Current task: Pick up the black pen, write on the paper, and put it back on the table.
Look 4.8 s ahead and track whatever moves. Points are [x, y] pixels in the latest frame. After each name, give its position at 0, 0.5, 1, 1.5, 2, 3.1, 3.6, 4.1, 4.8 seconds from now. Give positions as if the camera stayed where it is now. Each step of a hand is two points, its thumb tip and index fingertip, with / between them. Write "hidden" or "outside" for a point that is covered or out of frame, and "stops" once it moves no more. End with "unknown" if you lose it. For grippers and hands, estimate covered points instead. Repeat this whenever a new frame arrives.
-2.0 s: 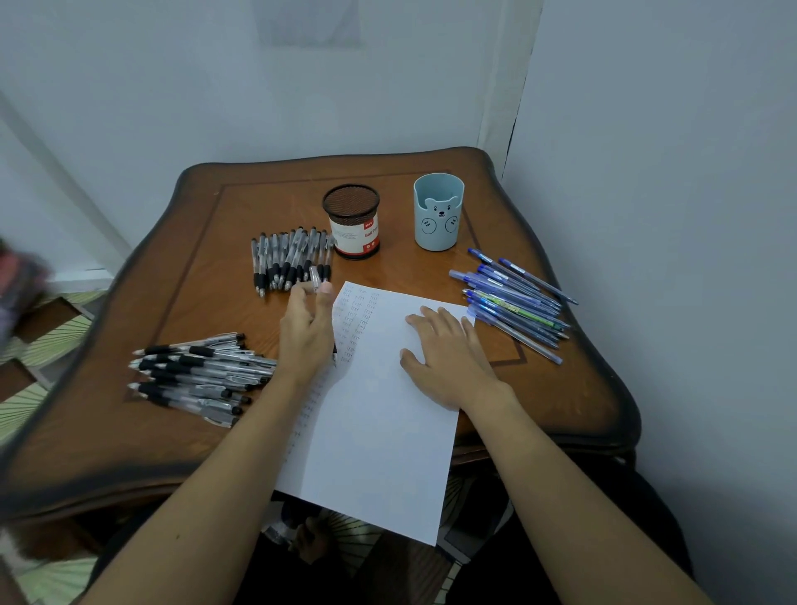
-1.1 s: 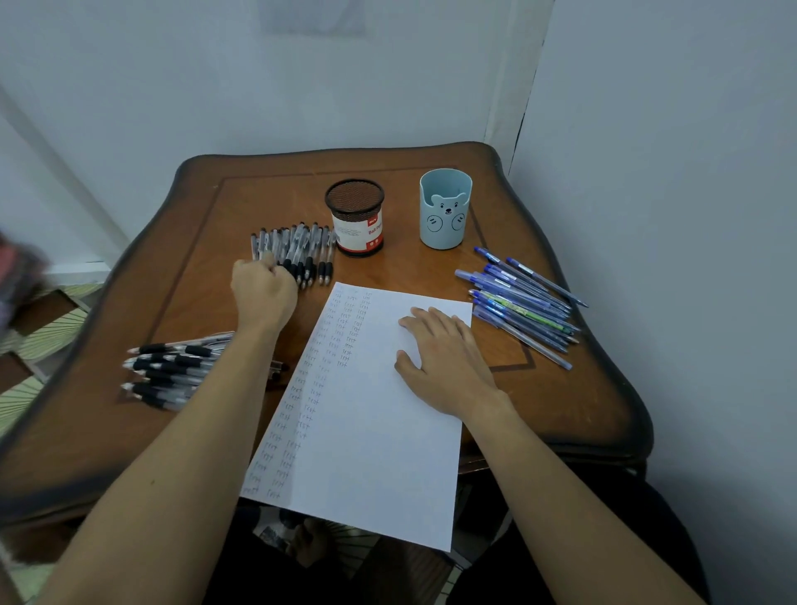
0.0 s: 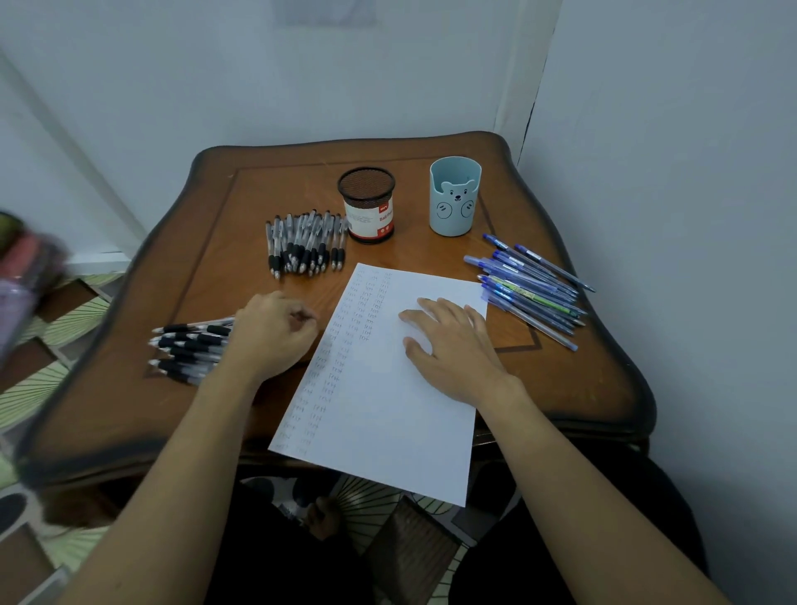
black pen with clear barrel: hidden [260, 335] [293, 303] [329, 298] [315, 285] [329, 289] stops
left hand: [312, 316]/[318, 318] [295, 333]/[294, 327] [317, 296]/[316, 287] [359, 284]/[351, 312] [317, 256]/[346, 254] [344, 308]/[333, 310] [345, 309]/[335, 312] [347, 309]/[340, 309] [348, 309]/[342, 310]
right hand: [408, 334]/[402, 307] [393, 349]/[398, 312] [397, 353]/[399, 312] [400, 351]/[407, 311] [406, 344]/[409, 309] stops

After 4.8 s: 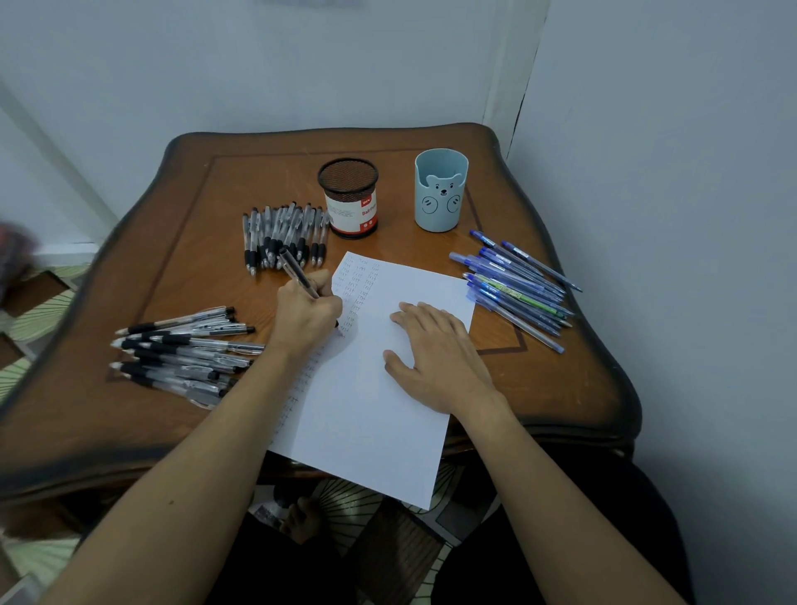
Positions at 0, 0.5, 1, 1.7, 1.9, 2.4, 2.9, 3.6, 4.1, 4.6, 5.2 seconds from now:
black pen with clear barrel: [310, 291] [324, 285] [259, 231] [254, 241] [255, 244] [255, 244] hidden hidden hidden hidden hidden
black pen with clear barrel: hidden hidden hidden hidden hidden [198, 324] [263, 275] [290, 274] [304, 294] [298, 294] [306, 293]
left hand: [327, 308]/[320, 309] [324, 251]/[342, 277] [259, 227]/[275, 247] [260, 257]/[247, 220] [239, 277]/[245, 266] [229, 317]/[223, 316] [287, 273]/[287, 261] [308, 274]/[330, 250] [345, 276]/[341, 281] [333, 308]/[320, 313] [318, 316]/[309, 313]

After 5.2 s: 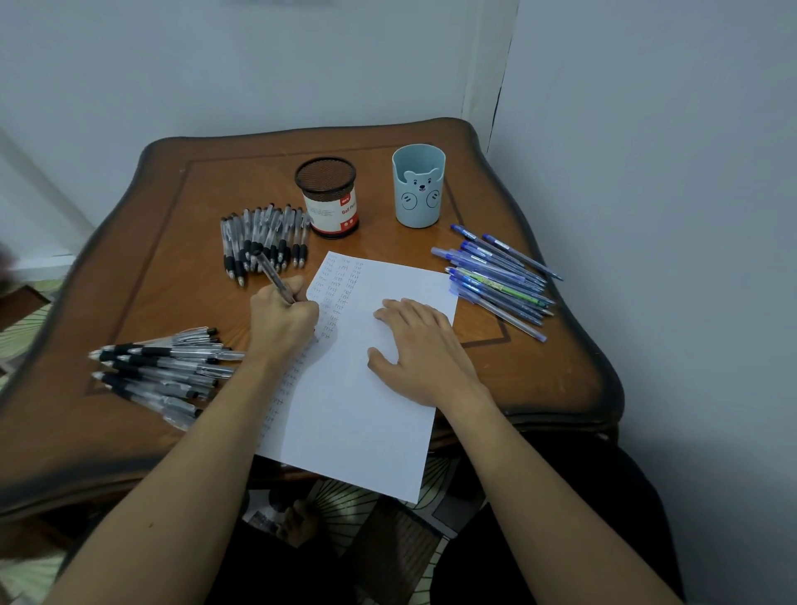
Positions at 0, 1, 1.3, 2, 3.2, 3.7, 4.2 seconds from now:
black pen with clear barrel: [286, 294] [293, 298] [294, 297] [288, 284] [215, 250] stops
left hand: [301, 318]/[291, 314] [311, 316]/[298, 320] [309, 317]/[296, 320] [288, 259]/[309, 282] [223, 273]/[221, 256] [253, 300]/[269, 301] [249, 351]/[252, 335]

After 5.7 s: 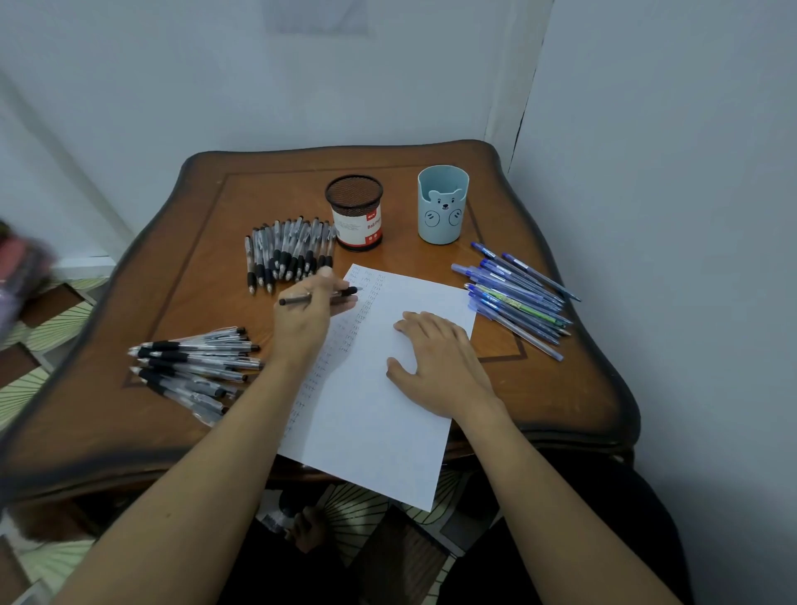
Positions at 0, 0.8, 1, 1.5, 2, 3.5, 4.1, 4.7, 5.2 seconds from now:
black pen with clear barrel: [319, 296] [306, 304] [309, 307] [310, 307] [315, 310] [321, 297] [244, 266] [244, 260] [238, 267]
left hand: [330, 269]/[347, 288] [324, 329]/[311, 326] [325, 328]/[314, 325] [323, 331]/[315, 328] [325, 328]/[321, 331] [326, 266]/[341, 286] [245, 262]/[242, 267] [251, 275]/[235, 240] [260, 324]/[260, 323]

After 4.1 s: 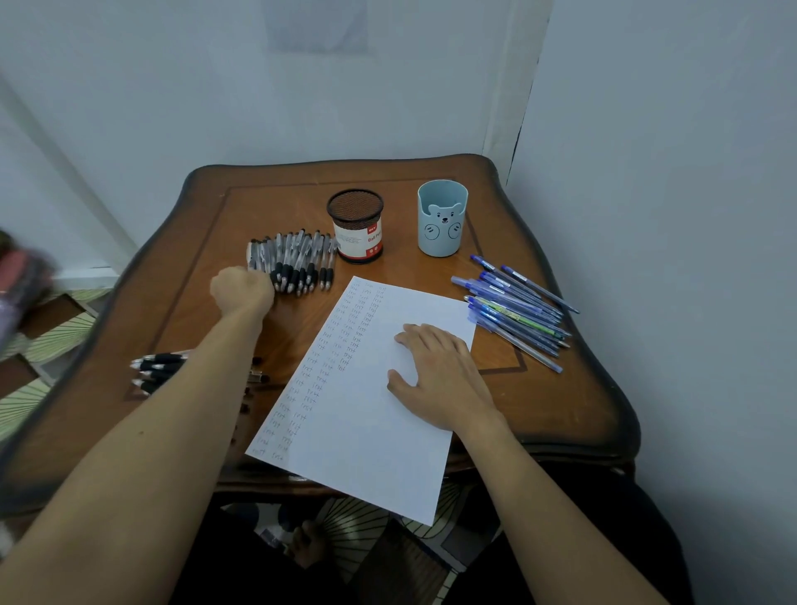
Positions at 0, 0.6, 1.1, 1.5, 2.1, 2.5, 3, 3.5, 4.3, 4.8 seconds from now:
black pen with clear barrel: hidden hidden hidden [214, 355] [281, 321] [302, 280] [311, 327] [300, 328] [304, 329] [308, 331]
left hand: [247, 275]/[244, 280] [253, 288]/[238, 253] [262, 337]/[262, 335] [241, 351]/[246, 341] [318, 300]/[325, 323] [322, 289]/[348, 268] [356, 329]/[345, 328] [317, 347]/[306, 346] [318, 348]/[313, 349] [319, 348]/[313, 350]

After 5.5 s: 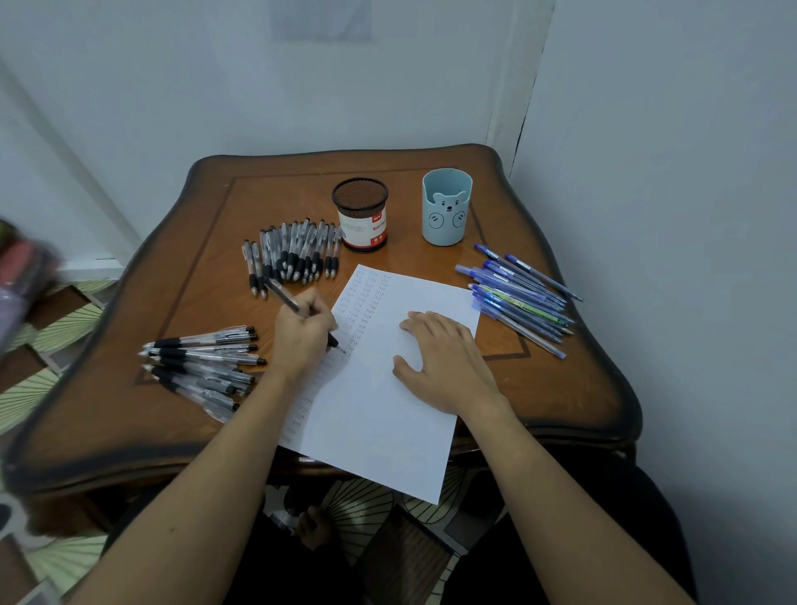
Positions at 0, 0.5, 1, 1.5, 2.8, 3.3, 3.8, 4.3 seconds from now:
black pen with clear barrel: [306, 316] [329, 314] [263, 259] [252, 259] [245, 265] stops
black pen with clear barrel: hidden hidden hidden hidden [225, 326] [247, 302] [295, 309] [306, 313]
left hand: [330, 326]/[332, 326] [328, 277]/[345, 301] [264, 247]/[281, 269] [258, 280]/[250, 253] [245, 328]/[244, 314] [275, 292]/[273, 282] [324, 283]/[333, 312] [309, 281]/[342, 285]

